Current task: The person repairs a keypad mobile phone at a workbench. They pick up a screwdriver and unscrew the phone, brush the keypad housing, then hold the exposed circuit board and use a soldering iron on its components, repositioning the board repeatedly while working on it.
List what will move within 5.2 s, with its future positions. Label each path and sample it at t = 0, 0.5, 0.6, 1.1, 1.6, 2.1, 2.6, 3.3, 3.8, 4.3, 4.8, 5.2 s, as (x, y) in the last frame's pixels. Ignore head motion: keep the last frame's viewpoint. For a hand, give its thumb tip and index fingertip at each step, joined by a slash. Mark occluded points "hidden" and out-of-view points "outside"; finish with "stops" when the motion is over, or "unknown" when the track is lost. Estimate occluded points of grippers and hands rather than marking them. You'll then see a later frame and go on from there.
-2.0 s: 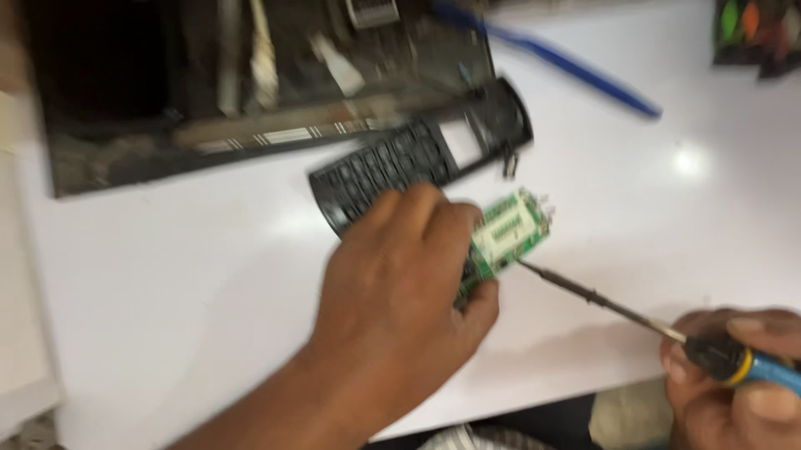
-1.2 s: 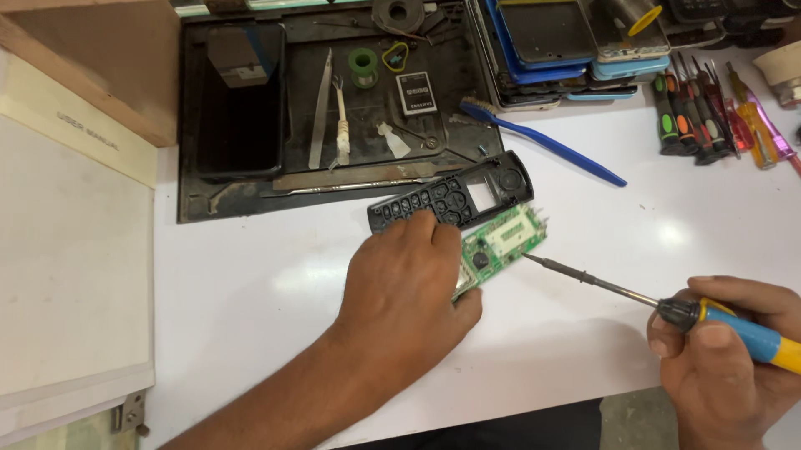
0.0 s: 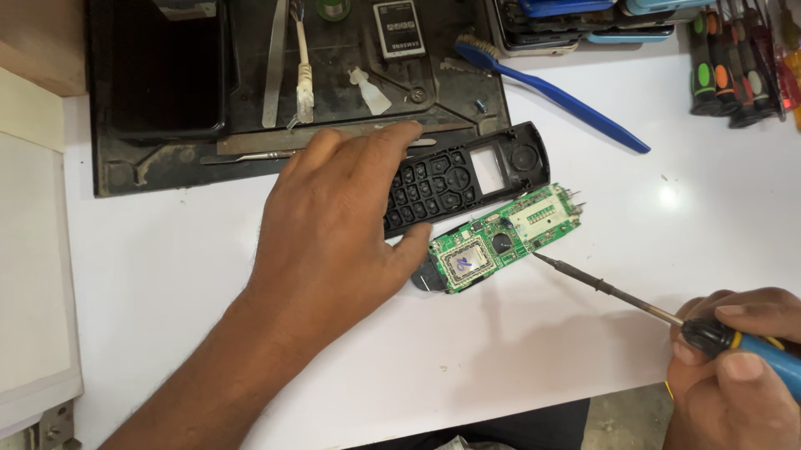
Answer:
blue and yellow soldering iron: (701, 334) (693, 329) (693, 327) (679, 314) (680, 327) (696, 358) (682, 375) (687, 373) (677, 369) stops
black phone keypad housing: (451, 180) (348, 87) (327, 76) (361, 73) (336, 98) stops
left hand: (421, 229)/(408, 127) (348, 152)/(278, 70) (334, 142)/(255, 71) (368, 123)/(315, 75) (490, 282)/(460, 216) (476, 285)/(454, 239) (491, 292)/(472, 240) (491, 294)/(484, 231) stops
right hand: (736, 353)/(728, 341) (726, 344)/(721, 332) (723, 341)/(718, 329) (707, 331)/(706, 318) (703, 332)/(713, 312) (698, 377)/(710, 344) (701, 423)/(704, 345) (686, 380)/(709, 351) (696, 372)/(704, 352) (687, 371)/(707, 339) (696, 371)/(706, 345) (702, 368)/(708, 343)

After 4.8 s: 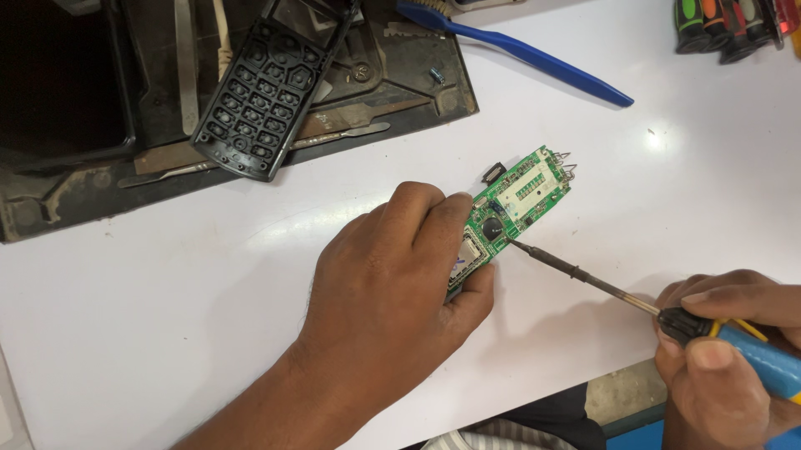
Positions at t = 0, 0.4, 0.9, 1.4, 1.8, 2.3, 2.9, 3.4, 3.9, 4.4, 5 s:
blue and yellow soldering iron: (677, 325) (677, 325) (676, 323) (675, 323) (674, 324) (678, 327) (673, 321) (674, 323) (673, 323) (676, 324) (673, 288)
left hand: (479, 273)/(460, 211) (479, 274)/(460, 212) (479, 274)/(461, 212) (479, 273)/(461, 210) (479, 273)/(461, 210) (479, 275)/(460, 210) (479, 274)/(459, 209) (477, 273)/(458, 211) (478, 275)/(459, 210) (478, 275)/(459, 209) (481, 284)/(476, 213)
right hand: (698, 327)/(707, 298) (705, 324)/(709, 295) (695, 321)/(701, 296) (691, 317)/(702, 294) (690, 319)/(703, 296) (691, 323)/(704, 299) (700, 320)/(704, 292) (688, 319)/(701, 297) (704, 320)/(702, 301) (702, 323)/(707, 304) (712, 300)/(723, 275)

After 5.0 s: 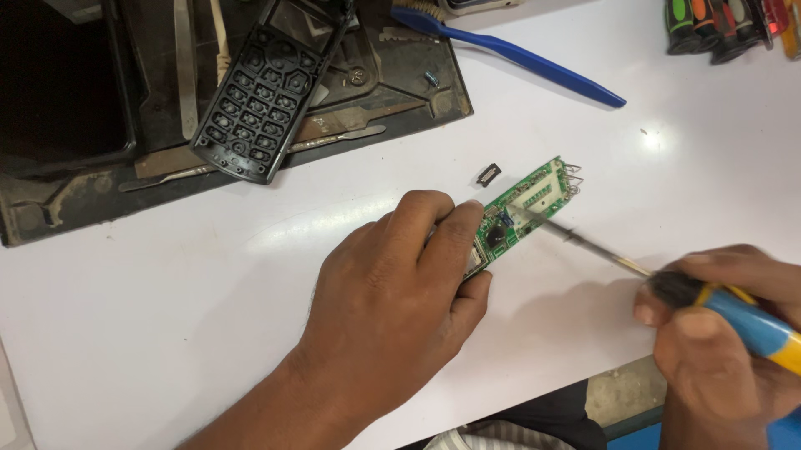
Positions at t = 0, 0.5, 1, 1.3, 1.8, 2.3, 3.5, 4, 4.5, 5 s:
blue and yellow soldering iron: (670, 286) (689, 285) (702, 297) (703, 307) (727, 320) (725, 329) (746, 296) (739, 276) (701, 312) (675, 323)
left hand: (479, 284)/(473, 214) (480, 282)/(482, 216) (473, 277)/(459, 213) (482, 279)/(459, 206) (484, 300)/(502, 255) (523, 302)/(508, 249) (441, 214)/(445, 208) (429, 201)/(399, 229) (470, 284)/(441, 215) (472, 285)/(445, 216)
right hand: (709, 299)/(719, 273) (716, 302)/(719, 280) (733, 317)/(718, 297) (750, 316)/(721, 304) (783, 320)/(739, 305) (784, 334)/(739, 305) outside/(743, 288) (767, 295)/(731, 282) (725, 320)/(718, 310) (699, 331)/(706, 310)

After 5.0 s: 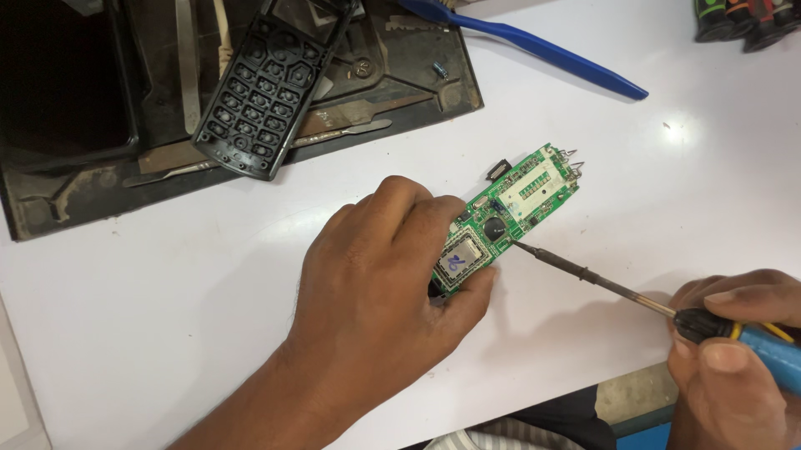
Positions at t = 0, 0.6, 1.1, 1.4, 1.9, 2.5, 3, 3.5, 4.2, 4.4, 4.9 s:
blue and yellow soldering iron: (693, 325) (690, 326) (690, 320) (690, 320) (688, 317) (700, 322) (697, 321) (697, 322) (722, 311) (712, 315) (719, 313)
green phone circuit board: (493, 228) (494, 228) (494, 227) (493, 227) (493, 226) (493, 228) (494, 227) (494, 227) (469, 230) (467, 234) (461, 236)
left hand: (481, 283)/(454, 212) (480, 283)/(453, 212) (480, 283)/(453, 213) (481, 282)/(453, 211) (482, 283)/(451, 210) (480, 284)/(452, 211) (483, 284)/(452, 211) (484, 286)/(452, 213) (470, 275)/(442, 201) (465, 272)/(442, 205) (456, 270)/(437, 206)
right hand: (719, 335)/(728, 312) (713, 333)/(719, 315) (716, 326)/(720, 305) (718, 326)/(718, 305) (717, 323)/(717, 307) (728, 325)/(724, 309) (726, 328)/(724, 315) (727, 332)/(723, 315) (754, 320)/(737, 317) (745, 324)/(736, 318) (754, 320)/(740, 318)

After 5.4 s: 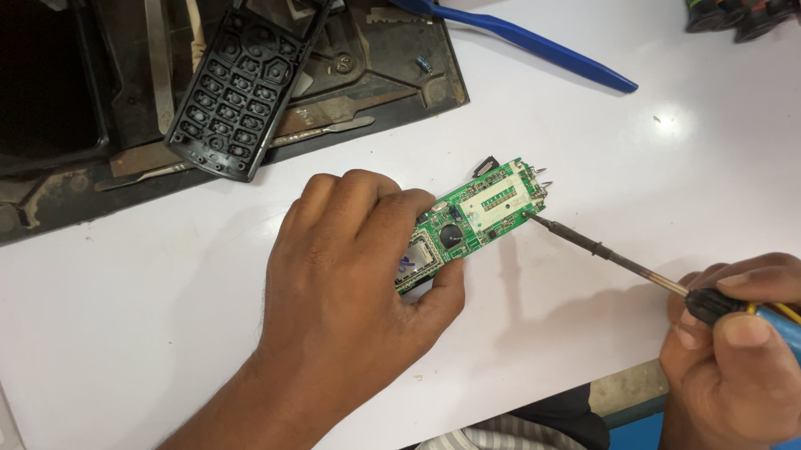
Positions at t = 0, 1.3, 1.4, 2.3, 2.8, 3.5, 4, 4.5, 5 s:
blue and yellow soldering iron: (705, 304) (704, 301) (704, 300) (704, 298) (693, 310) (698, 295) (689, 296) (696, 286) (700, 292)
right hand: (737, 313)/(724, 311) (745, 292)/(720, 294) (750, 293)/(724, 290) (742, 286)/(715, 287) (723, 312)/(710, 313) (736, 290)/(714, 302) (705, 297)/(713, 289) (729, 295)/(718, 296) (731, 294)/(722, 285)

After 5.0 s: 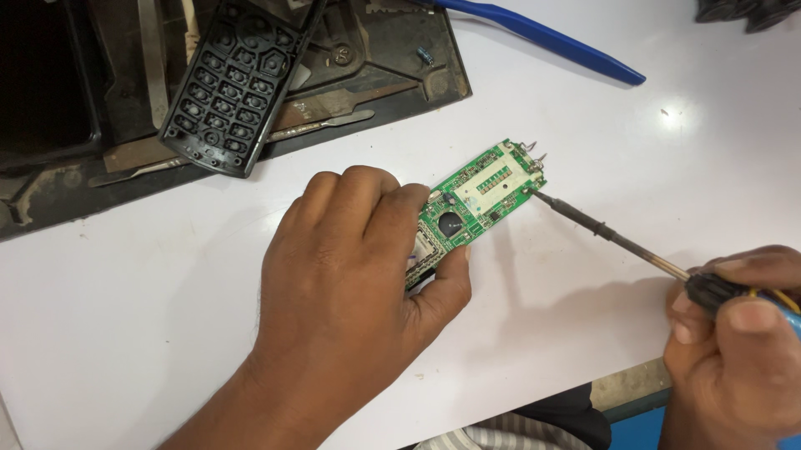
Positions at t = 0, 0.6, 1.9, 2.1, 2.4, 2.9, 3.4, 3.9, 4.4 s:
blue and yellow soldering iron: (705, 289) (704, 282) (703, 279) (705, 276) (704, 276) (721, 292) (714, 290) (717, 296) (712, 288)
green phone circuit board: (449, 222) (448, 224) (447, 223) (446, 223) (447, 223) (449, 226) (466, 239) (477, 241) (472, 254)
left hand: (454, 258)/(416, 198) (450, 262)/(417, 194) (449, 267)/(417, 195) (449, 268)/(418, 196) (449, 266)/(417, 196) (452, 266)/(419, 197) (462, 280)/(448, 204) (444, 290)/(457, 178) (486, 259)/(460, 233)
right hand: (736, 291)/(727, 281) (741, 291)/(722, 294) (717, 287)/(720, 289) (731, 281)/(721, 282) (731, 288)/(721, 285) (746, 297)/(750, 279) (750, 302)/(734, 295) (761, 295)/(738, 290) (753, 292)/(739, 275)

